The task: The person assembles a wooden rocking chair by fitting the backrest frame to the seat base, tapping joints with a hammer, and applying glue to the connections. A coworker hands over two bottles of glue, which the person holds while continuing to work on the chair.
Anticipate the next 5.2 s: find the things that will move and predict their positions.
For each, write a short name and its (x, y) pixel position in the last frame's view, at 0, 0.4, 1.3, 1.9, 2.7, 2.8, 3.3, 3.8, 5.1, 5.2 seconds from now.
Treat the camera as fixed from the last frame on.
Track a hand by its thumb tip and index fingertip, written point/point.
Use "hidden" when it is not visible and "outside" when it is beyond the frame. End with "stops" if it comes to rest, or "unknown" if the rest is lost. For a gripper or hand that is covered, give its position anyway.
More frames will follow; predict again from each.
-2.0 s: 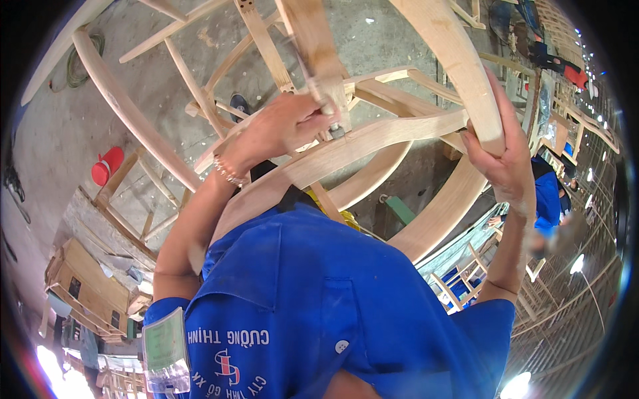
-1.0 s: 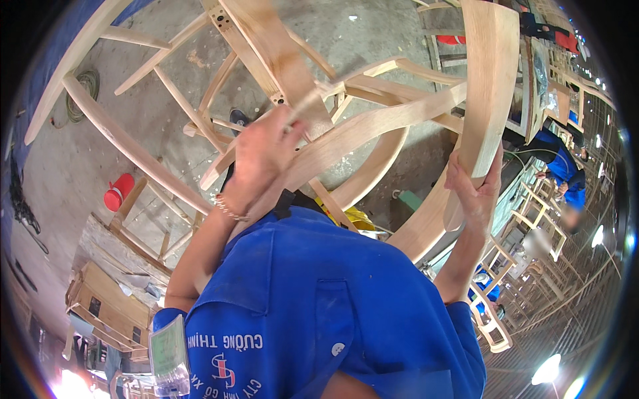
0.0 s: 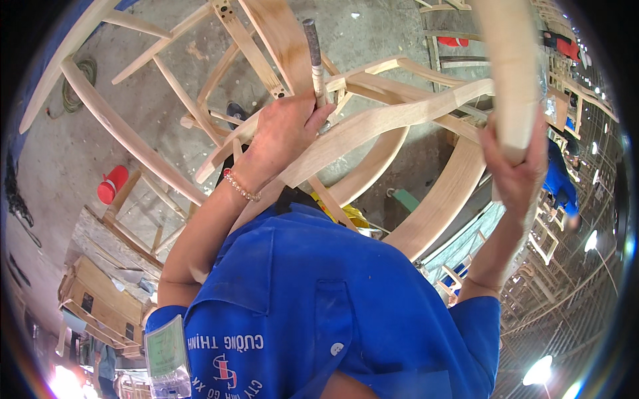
metal chisel with taped handle: (318, 75) (317, 85) (310, 81) (316, 73) (300, 84) (297, 88) (286, 76) (318, 78) (265, 86) (285, 96)
curved wooden block: (513, 75) (386, 59) (388, 44) (480, 46) (466, 49) (459, 50) (473, 58) (396, 58) (476, 44) (449, 51)
left hand: (333, 109)/(308, 118) (330, 105)/(308, 109) (322, 114)/(298, 119) (333, 108)/(304, 119) (323, 108)/(315, 113) (321, 113)/(312, 118) (315, 103)/(305, 110) (334, 108)/(308, 112) (306, 104)/(303, 107) (321, 114)/(316, 114)
right hand: (476, 131)/(506, 78) (463, 120)/(437, 49) (464, 111)/(472, 46) (480, 89)/(498, 30) (463, 108)/(481, 47) (459, 115)/(477, 51) (464, 120)/(491, 58) (469, 128)/(457, 59) (464, 103)/(486, 46) (455, 119)/(472, 56)

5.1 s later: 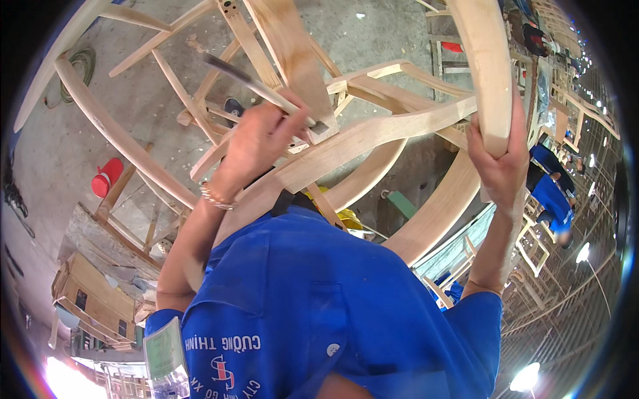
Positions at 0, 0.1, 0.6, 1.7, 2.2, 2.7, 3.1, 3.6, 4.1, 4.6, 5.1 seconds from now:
metal chisel with taped handle: (266, 92) (286, 102) (220, 119) (309, 86) (319, 84) (280, 84) (323, 77) (312, 73) (319, 87) (196, 81) (238, 93)
curved wooden block: (489, 65) (460, 70) (477, 80) (446, 71) (407, 67) (436, 58) (422, 63) (473, 60) (410, 82) (314, 131) (356, 118)
left hand: (308, 112)/(304, 115) (322, 123)/(317, 122) (263, 138)/(261, 147) (328, 119)/(309, 123) (333, 120)/(311, 127) (310, 112)/(301, 121) (336, 112)/(314, 121) (330, 106)/(311, 116) (338, 115)/(323, 120) (212, 79)/(228, 85) (239, 86)/(257, 92)
right hand: (470, 124)/(500, 69) (459, 139)/(484, 78) (464, 153)/(491, 99) (456, 148)/(478, 86) (465, 151)/(471, 99) (462, 137)/(473, 77) (458, 141)/(462, 81) (475, 120)/(494, 63) (465, 144)/(463, 86) (347, 184)/(353, 143) (379, 174)/(392, 139)

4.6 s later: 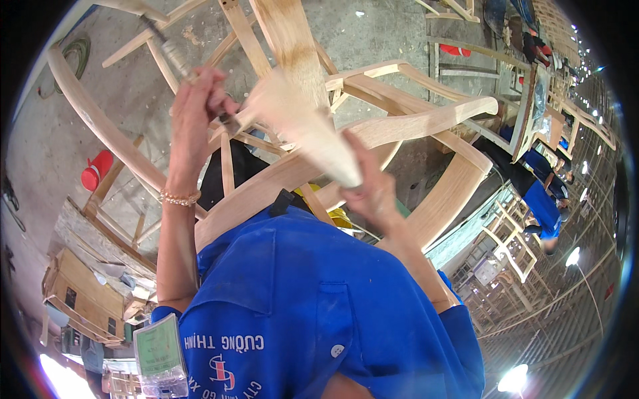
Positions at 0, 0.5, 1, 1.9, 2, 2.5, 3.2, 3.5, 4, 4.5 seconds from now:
metal chisel with taped handle: (190, 76) (235, 90) (304, 75) (293, 79) (301, 77) (323, 95) (331, 120) (314, 142) (178, 209) (106, 376)
curved wooden block: (310, 132) (354, 120) (463, 128) (456, 122) (455, 122) (402, 100) (446, 142) (455, 191) (303, 284) (99, 312)
left hand: (207, 74)/(222, 81) (235, 83)/(253, 90) (320, 111)/(313, 109) (315, 101)/(308, 110) (321, 108)/(308, 118) (331, 117)/(308, 122) (312, 137)/(320, 122) (294, 152)/(289, 139) (192, 227)/(218, 208) (100, 330)/(95, 320)
right hand: (341, 187)/(349, 145) (374, 178)/(389, 142) (406, 183)/(424, 165) (402, 183)/(418, 167) (401, 183)/(417, 168) (444, 178)/(463, 133) (413, 194)/(437, 166) (414, 220)/(438, 198) (331, 248)/(356, 203) (114, 279)/(99, 249)

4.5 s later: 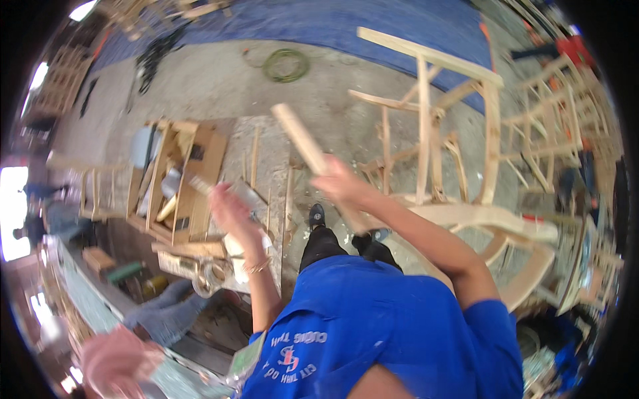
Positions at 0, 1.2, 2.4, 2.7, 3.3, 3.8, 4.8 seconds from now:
metal chisel with taped handle: (208, 190) hidden hidden hidden hidden (267, 180) (267, 180)
curved wooden block: (318, 162) hidden (233, 137) (226, 144) (237, 140) stops
left hand: (217, 194)/(224, 185) (407, 198)/(400, 187) (249, 176)/(244, 174) (251, 180)/(246, 179) (257, 178)/(247, 170) outside (409, 5)/outside
right hand: (311, 182)/(315, 159) (488, 320)/(500, 325) (565, 100)/(577, 85) (555, 85)/(564, 68) (552, 80)/(558, 62) unknown

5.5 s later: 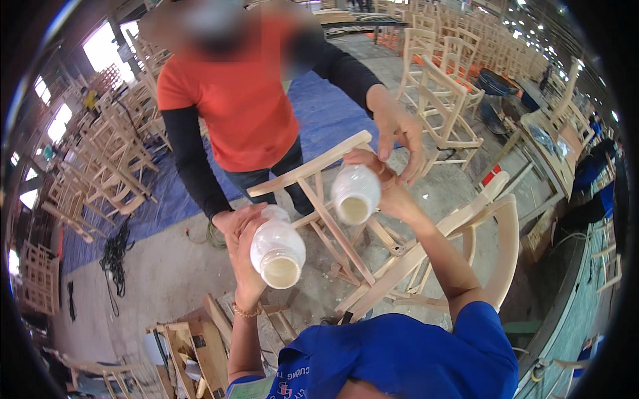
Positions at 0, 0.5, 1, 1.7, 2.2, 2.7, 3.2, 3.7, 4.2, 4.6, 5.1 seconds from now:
plain white plastic bottle: (277, 249) (273, 242) (281, 239) (285, 240) (287, 242) (291, 245) (290, 248) (287, 244) (286, 232) (250, 219) (249, 222)
white plastic bottle with green and yellow label: (355, 192) (358, 190) (363, 188) (361, 192) (357, 196) (363, 197) (367, 201) (373, 193) (386, 164) (368, 169) (359, 171)
left hand: (280, 238)/(267, 218) (283, 240)/(265, 213) (293, 244)/(267, 214) (297, 247)/(278, 217) (303, 248)/(285, 219) (305, 251)/(288, 222) (304, 250)/(286, 222) (299, 247)/(285, 222) (297, 241)/(285, 221) (267, 230)/(265, 216) (270, 233)/(266, 220)
right hand: (353, 195)/(350, 162) (351, 196)/(347, 162) (352, 203)/(349, 161) (350, 208)/(349, 164) (351, 211)/(349, 167) (354, 211)/(353, 169) (356, 212)/(355, 170) (359, 206)/(359, 170) (375, 183)/(362, 168) (366, 186)/(358, 168) (360, 196)/(356, 174)

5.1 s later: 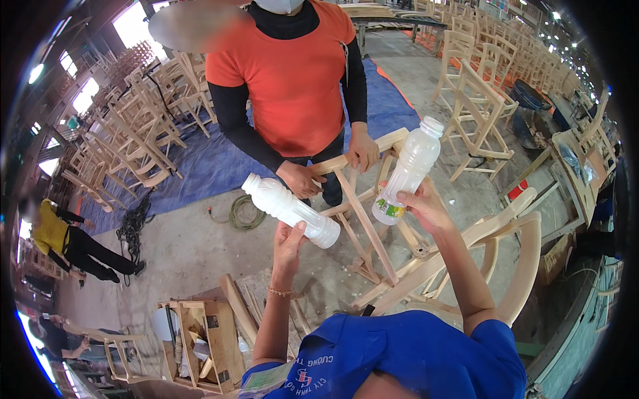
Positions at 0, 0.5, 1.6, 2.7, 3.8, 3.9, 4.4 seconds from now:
plain white plastic bottle: (291, 210) (311, 224) outside outside outside outside outside
white plastic bottle with green and yellow label: (409, 171) (387, 193) outside stops
left hand: (302, 222)/(298, 208) (322, 238)/(305, 213) (297, 213)/(299, 217) (277, 223)/(289, 234) outside outside outside
right hand: (398, 194)/(395, 172) (380, 216)/(382, 187) (393, 191)/(388, 189) (397, 210)/(397, 218) (431, 226)/(423, 219) (430, 225)/(423, 219) (423, 220)/(416, 215)

